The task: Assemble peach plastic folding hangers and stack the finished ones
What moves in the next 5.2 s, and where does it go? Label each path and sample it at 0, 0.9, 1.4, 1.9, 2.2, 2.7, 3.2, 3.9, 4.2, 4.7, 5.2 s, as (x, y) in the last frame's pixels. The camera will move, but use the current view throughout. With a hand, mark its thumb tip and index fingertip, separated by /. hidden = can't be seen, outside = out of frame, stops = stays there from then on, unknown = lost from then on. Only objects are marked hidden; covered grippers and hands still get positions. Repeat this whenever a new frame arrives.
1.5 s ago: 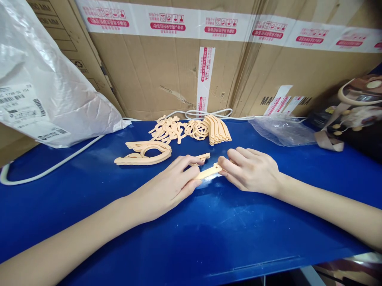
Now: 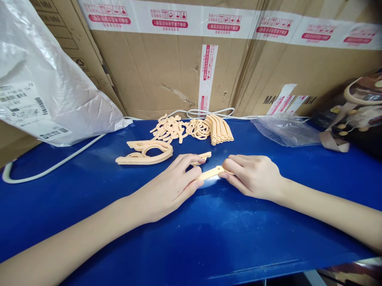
peach plastic folding hanger: (203, 171) (202, 174) (203, 176) (195, 188) (195, 188) (194, 184) (194, 184) (196, 188) (195, 183) (201, 183) (202, 182)
left hand: (201, 181)/(205, 183) (201, 184)/(199, 189) (202, 184)/(201, 190) (190, 178)/(196, 177) (189, 175)/(199, 170) (191, 172)/(196, 168) (191, 172)/(195, 168) (194, 168)/(196, 168) (189, 165)/(197, 168) (184, 166)/(198, 167) (187, 167)/(200, 166)
right hand: (221, 173)/(229, 173) (218, 177)/(232, 179) (219, 179)/(230, 181) (231, 236)/(234, 200) (226, 227)/(233, 199) (221, 186)/(227, 181) (217, 183)/(221, 178) (219, 215)/(211, 201) (224, 198)/(209, 197) (225, 179)/(208, 184) (222, 169)/(215, 169)

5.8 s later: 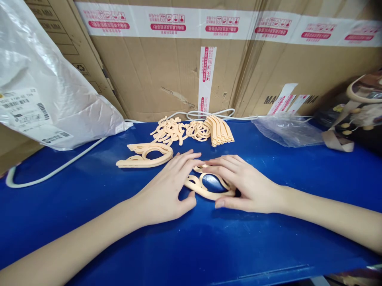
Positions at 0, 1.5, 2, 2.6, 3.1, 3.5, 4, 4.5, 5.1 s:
peach plastic folding hanger: (208, 183) (211, 171) (211, 171) (210, 171) (211, 173) (211, 174) (208, 174) (146, 138) (148, 148)
left hand: (192, 190)/(207, 166) (207, 195)/(207, 155) (209, 199)/(207, 153) (203, 190)/(208, 155) (207, 196)/(213, 156) (209, 199)/(214, 156) (201, 191)/(207, 153) (144, 149)/(147, 125) (143, 161)/(149, 134)
right hand: (214, 207)/(201, 173) (222, 161)/(227, 170) (222, 161)/(224, 171) (221, 168)/(227, 174) (223, 166)/(224, 174) (224, 170)/(225, 175) (232, 148)/(228, 173) (219, 178)/(210, 169) (217, 179)/(208, 169)

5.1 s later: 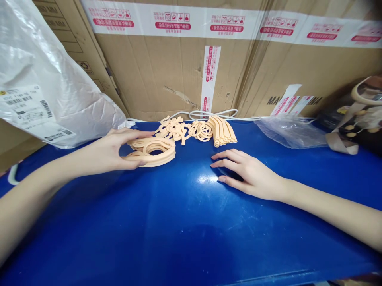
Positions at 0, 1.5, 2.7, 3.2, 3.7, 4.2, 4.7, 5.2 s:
left hand: (145, 160)/(152, 133) (137, 165)/(146, 136) (133, 146)/(131, 144) (136, 146)/(133, 145) (137, 146)/(135, 142) (137, 145)/(136, 144) (131, 141)/(132, 139) (136, 163)/(141, 135)

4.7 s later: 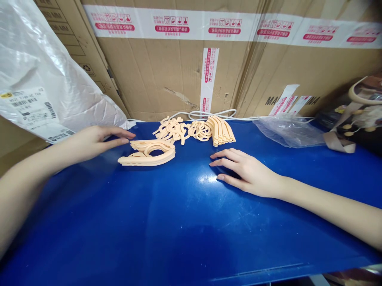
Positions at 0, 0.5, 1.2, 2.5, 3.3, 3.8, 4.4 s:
left hand: (132, 141)/(133, 139) (137, 162)/(142, 135) (135, 147)/(137, 141) (137, 147)/(136, 143) (134, 165)/(130, 158) (139, 164)/(138, 131) (144, 168)/(148, 138)

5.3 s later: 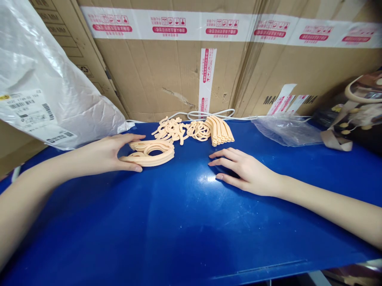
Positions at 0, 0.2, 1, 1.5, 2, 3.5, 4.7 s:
left hand: (143, 167)/(145, 136) (143, 167)/(145, 136) (142, 165)/(143, 134) (137, 163)/(137, 135) (147, 154)/(141, 123) unknown
right hand: (219, 178)/(210, 169) (219, 177)/(210, 169) (219, 177)/(210, 168) (219, 177)/(210, 168) (218, 178)/(210, 168) (218, 177)/(209, 167) (224, 120)/(226, 118)

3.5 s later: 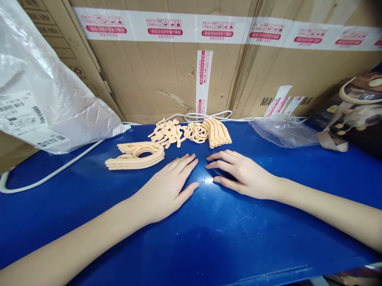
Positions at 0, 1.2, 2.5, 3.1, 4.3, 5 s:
pair of curved peach hanger arms: hidden (225, 128) (225, 121) (205, 178) (210, 195) (213, 195)
right hand: (215, 180)/(206, 170) (221, 122)/(224, 119) (221, 119)/(223, 118) (213, 184)/(203, 174) (211, 194)/(208, 187) (208, 174)/(209, 169)

